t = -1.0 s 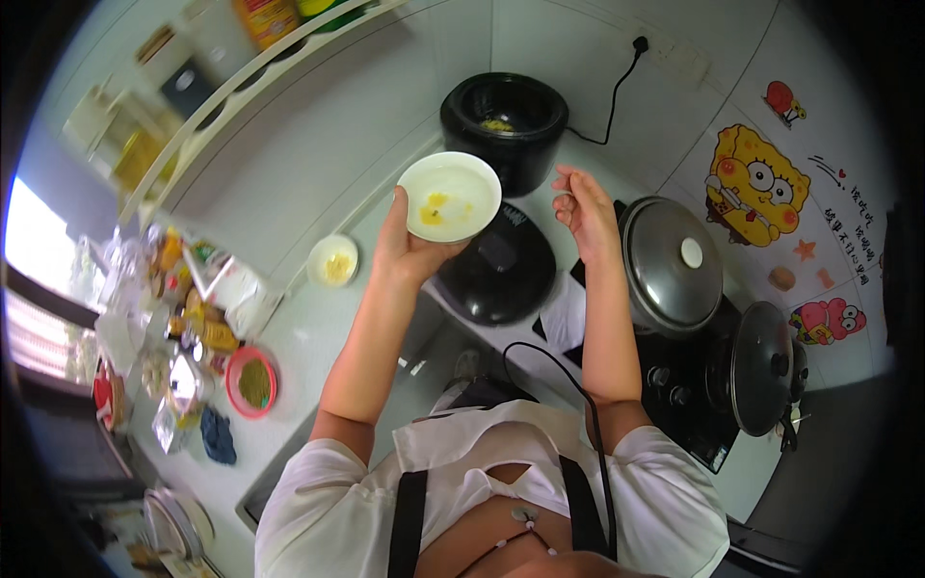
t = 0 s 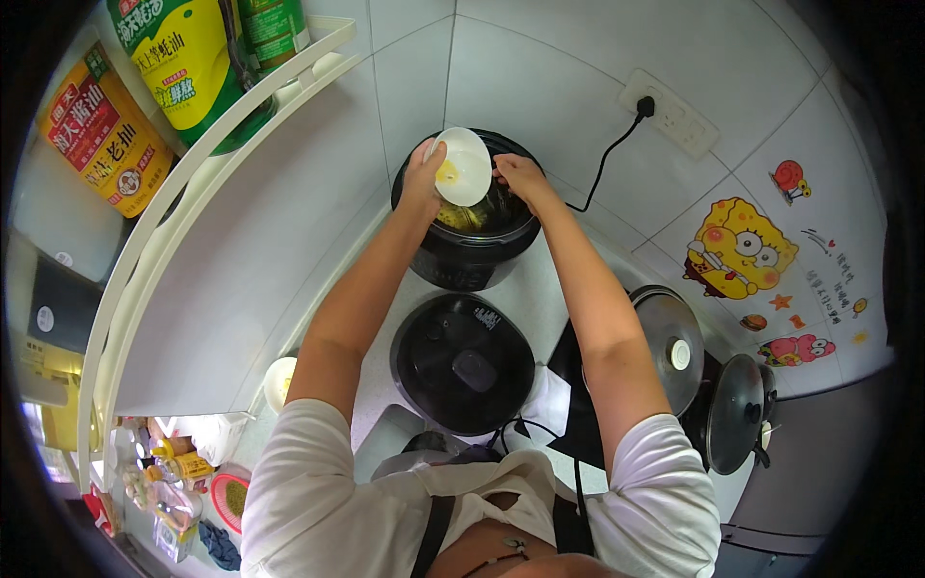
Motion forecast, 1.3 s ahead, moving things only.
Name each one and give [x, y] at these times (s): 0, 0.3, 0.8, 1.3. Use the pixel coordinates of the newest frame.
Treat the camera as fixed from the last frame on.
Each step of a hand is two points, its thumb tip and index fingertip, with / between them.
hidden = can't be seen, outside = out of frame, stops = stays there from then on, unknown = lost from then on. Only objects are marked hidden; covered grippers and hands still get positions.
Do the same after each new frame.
left hand: [441, 144]/[443, 138] [473, 161]/[462, 131] [438, 134]/[443, 120] [439, 133]/[449, 126]

